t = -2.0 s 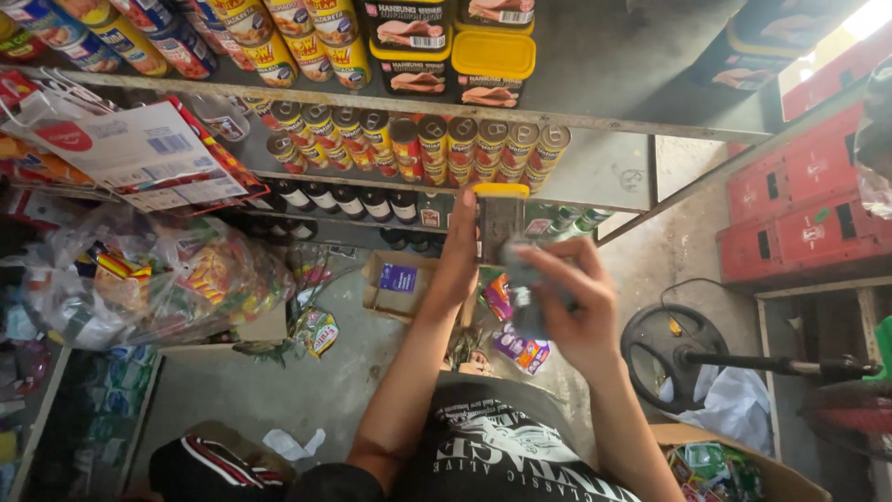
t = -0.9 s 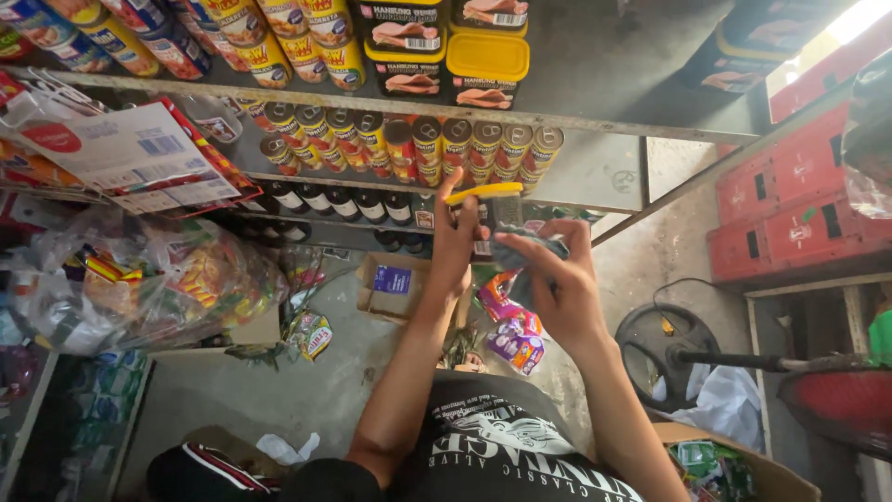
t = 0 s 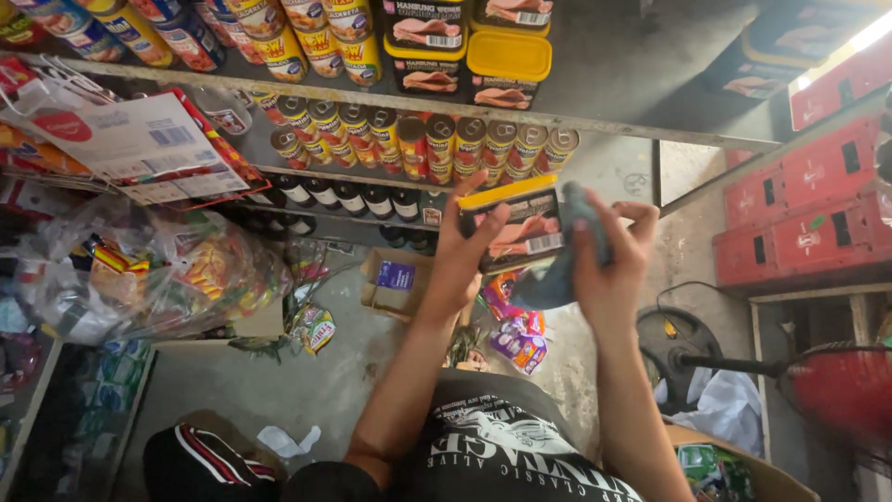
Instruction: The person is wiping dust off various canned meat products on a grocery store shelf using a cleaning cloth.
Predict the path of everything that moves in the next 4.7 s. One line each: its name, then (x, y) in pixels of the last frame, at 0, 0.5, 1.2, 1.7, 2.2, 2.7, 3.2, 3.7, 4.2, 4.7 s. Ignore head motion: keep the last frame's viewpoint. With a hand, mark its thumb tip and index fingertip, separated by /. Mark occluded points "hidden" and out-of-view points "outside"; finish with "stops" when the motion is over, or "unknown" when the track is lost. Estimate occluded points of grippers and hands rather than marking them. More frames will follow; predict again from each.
black luncheon meat can with yellow lid: (511, 223) (497, 217) (508, 226) (508, 219) (509, 213) (537, 233) (529, 226) (535, 231) (537, 251) (545, 250)
blue-grey cleaning cloth: (564, 254) (527, 278) (538, 260) (526, 251) (561, 309) (522, 305) (519, 291) (522, 263) (538, 286) (515, 291)
left hand: (501, 214)/(484, 176) (485, 205)/(504, 191) (485, 212)/(510, 200) (479, 202)/(508, 189) (527, 239)/(488, 167) (546, 263)/(528, 180) (523, 237)/(514, 163) (528, 240)/(531, 171) (536, 268)/(548, 195) (532, 270)/(549, 192)
right hand: (585, 223)/(594, 192) (542, 248)/(539, 205) (528, 268)/(511, 238) (527, 268)/(513, 238) (588, 252)/(596, 223) (532, 271)/(541, 230) (531, 288)/(519, 256) (517, 277)/(513, 242) (537, 263)/(539, 242) (516, 273)/(516, 247)

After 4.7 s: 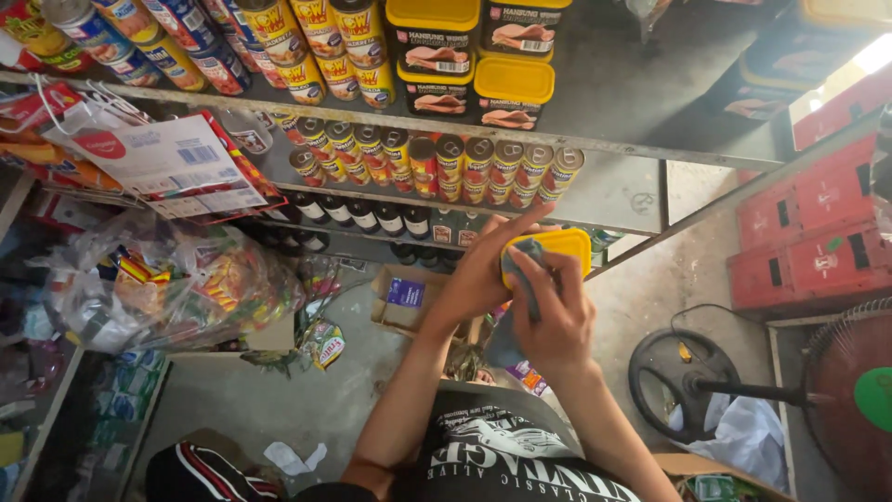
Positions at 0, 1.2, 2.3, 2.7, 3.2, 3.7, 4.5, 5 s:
black luncheon meat can with yellow lid: (546, 258) (518, 245) (526, 257) (521, 255) (532, 244) (555, 252) (687, 132) (724, 96)
blue-grey cleaning cloth: (517, 296) (527, 336) (515, 311) (526, 314) (504, 296) (540, 266) (665, 252) (688, 209)
left hand: (534, 278)/(549, 202) (527, 264)/(508, 188) (527, 269)/(527, 198) (528, 274)/(524, 197) (530, 264)/(524, 184) (547, 264)/(560, 198) (696, 166)/(688, 70) (716, 123)/(713, 57)
right hand: (519, 279)/(518, 254) (552, 274)/(545, 255) (509, 259)/(504, 243) (536, 252)/(537, 240) (516, 279)/(513, 263) (530, 277)/(527, 262) (703, 182)/(726, 147) (714, 151)/(771, 105)

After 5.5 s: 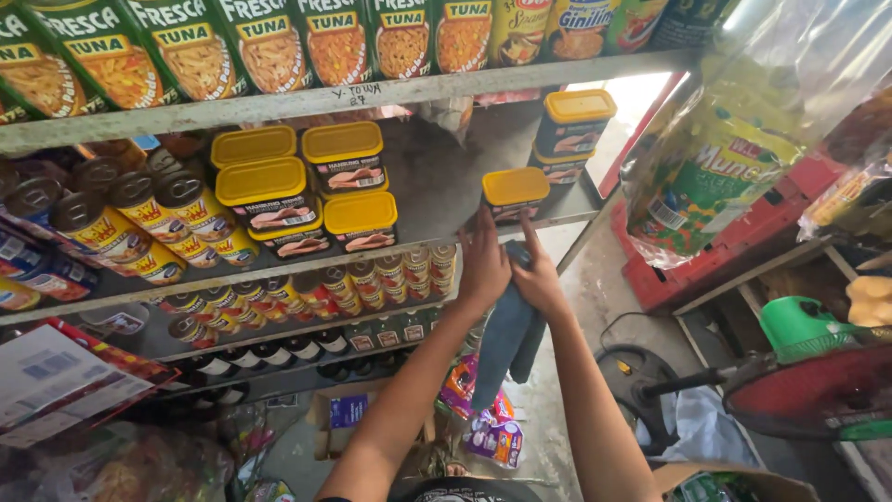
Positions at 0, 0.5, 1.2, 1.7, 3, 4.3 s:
black luncheon meat can with yellow lid: (516, 195) (537, 190) (561, 192) (552, 188) stops
black luncheon meat can with yellow lid: (362, 222) (362, 222) (362, 222) (362, 222) (379, 278) (399, 378)
blue-grey cleaning cloth: (509, 328) (521, 311) (531, 317) (430, 335) (396, 398) (354, 440)
left hand: (503, 247)/(481, 207) (518, 239)/(505, 201) (532, 241)/(532, 200) (404, 266)/(390, 231) (348, 310)/(313, 275) (316, 386)/(358, 358)
right hand: (508, 257)/(527, 210) (513, 252)/(540, 203) (526, 254)/(557, 204) (411, 272)/(414, 230) (385, 330)/(391, 289) (346, 450)/(332, 433)

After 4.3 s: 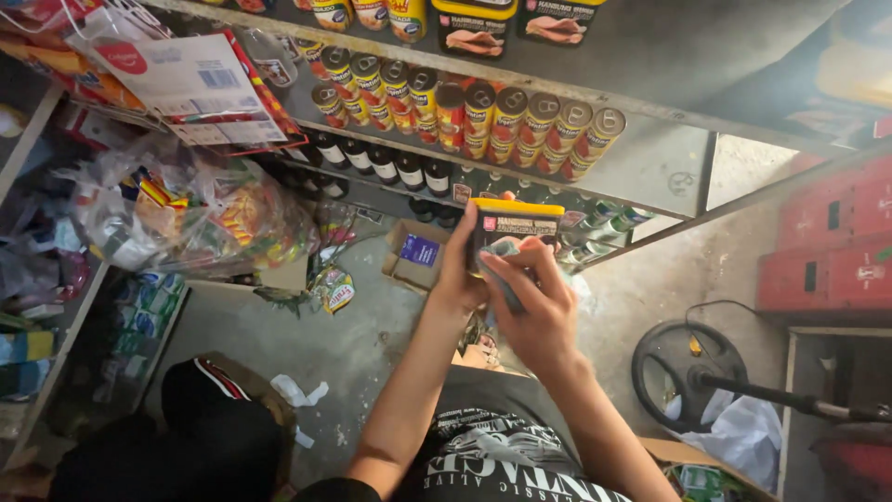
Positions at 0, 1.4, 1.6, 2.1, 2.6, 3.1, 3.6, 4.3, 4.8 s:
black luncheon meat can with yellow lid: (514, 237) (382, 197) (388, 200) (391, 192) (392, 202) (378, 192) (396, 190) (452, 163) (481, 172)
blue-grey cleaning cloth: (503, 273) (274, 280) (282, 267) (287, 272) (292, 261) (252, 267) (313, 260) (315, 273) (356, 260)
left hand: (466, 202)/(516, 195) (278, 161)/(331, 149) (283, 163)/(336, 153) (288, 155)/(339, 152) (294, 172)/(338, 155) (274, 163)/(330, 146) (289, 147)/(352, 134) (343, 122)/(410, 132) (379, 131)/(458, 170)
right hand: (487, 277)/(487, 255) (301, 237)/(288, 216) (298, 226)/(285, 205) (311, 237)/(287, 214) (308, 214)/(291, 193) (273, 235)/(247, 219) (333, 213)/(322, 180) (336, 226)/(314, 197) (362, 218)/(348, 189)

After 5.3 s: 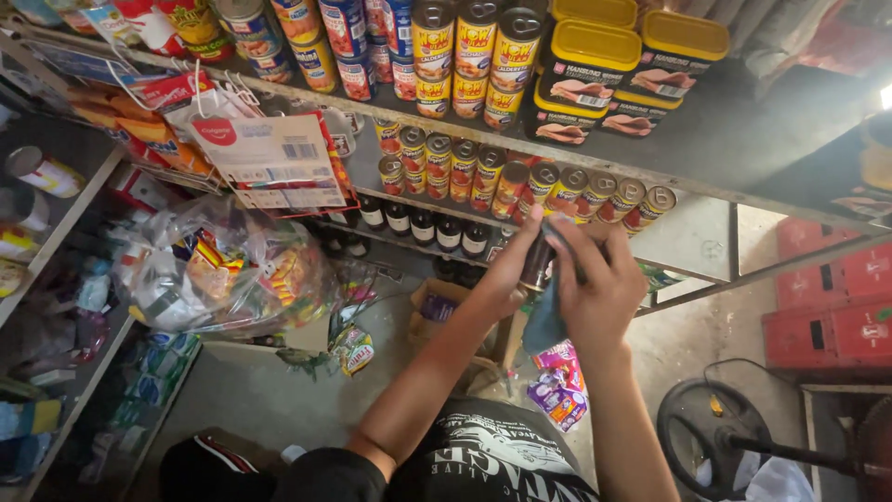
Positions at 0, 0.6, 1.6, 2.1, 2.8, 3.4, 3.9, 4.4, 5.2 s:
black luncheon meat can with yellow lid: (553, 254) (560, 249) (548, 231) (567, 274) (566, 265) (558, 262) (554, 271) (540, 268) (541, 243)
blue-grey cleaning cloth: (544, 315) (553, 299) (533, 342) (567, 336) (574, 341) (557, 336) (585, 302) (562, 306) (550, 309)
left hand: (531, 212)/(559, 224) (516, 207)/(559, 214) (484, 190)/(576, 206) (526, 218)/(580, 205) (551, 235)/(560, 227) (529, 236)/(567, 236) (511, 233)/(564, 224) (517, 239)/(554, 248) (503, 212)/(554, 218)
right hand: (558, 241)/(559, 221) (557, 269)/(559, 249) (581, 294)/(585, 281) (645, 285)/(643, 273) (602, 275)/(599, 256) (590, 285)/(604, 255) (591, 267)/(599, 243) (548, 282)/(558, 272) (567, 290)/(558, 271)

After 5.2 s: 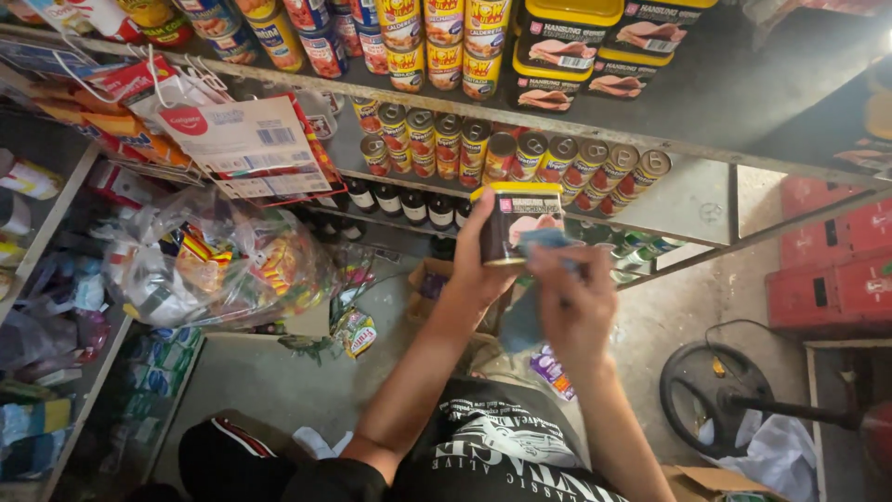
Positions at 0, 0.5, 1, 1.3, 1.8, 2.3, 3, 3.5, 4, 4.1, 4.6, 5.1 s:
black luncheon meat can with yellow lid: (523, 223) (523, 222) (529, 229) (539, 226) (541, 221) (539, 224) (541, 248) (538, 214) (534, 209) (542, 217) (541, 246) (524, 213)
blue-grey cleaning cloth: (530, 293) (543, 303) (518, 286) (537, 290) (536, 307) (550, 314) (554, 303) (537, 264) (577, 307) (547, 283) (565, 284) (547, 313)
left hand: (481, 192)/(536, 195) (465, 195)/(534, 191) (478, 190)/(537, 200) (492, 188)/(551, 196) (500, 205)/(526, 157) (566, 285)/(500, 164) (544, 304)/(522, 183) (540, 268)/(517, 150) (534, 264)/(517, 139) (548, 264)/(529, 152) (546, 282)/(535, 186) (539, 255)/(491, 150)
right hand: (547, 272)/(536, 253) (548, 262)/(570, 234) (525, 282)/(514, 264) (543, 254)/(544, 246) (591, 262)/(592, 256) (557, 293)/(557, 284) (550, 302)/(537, 280) (554, 270)/(530, 250) (579, 284)/(546, 263) (560, 279)/(537, 260) (560, 222)/(561, 198) (547, 275)/(545, 252)

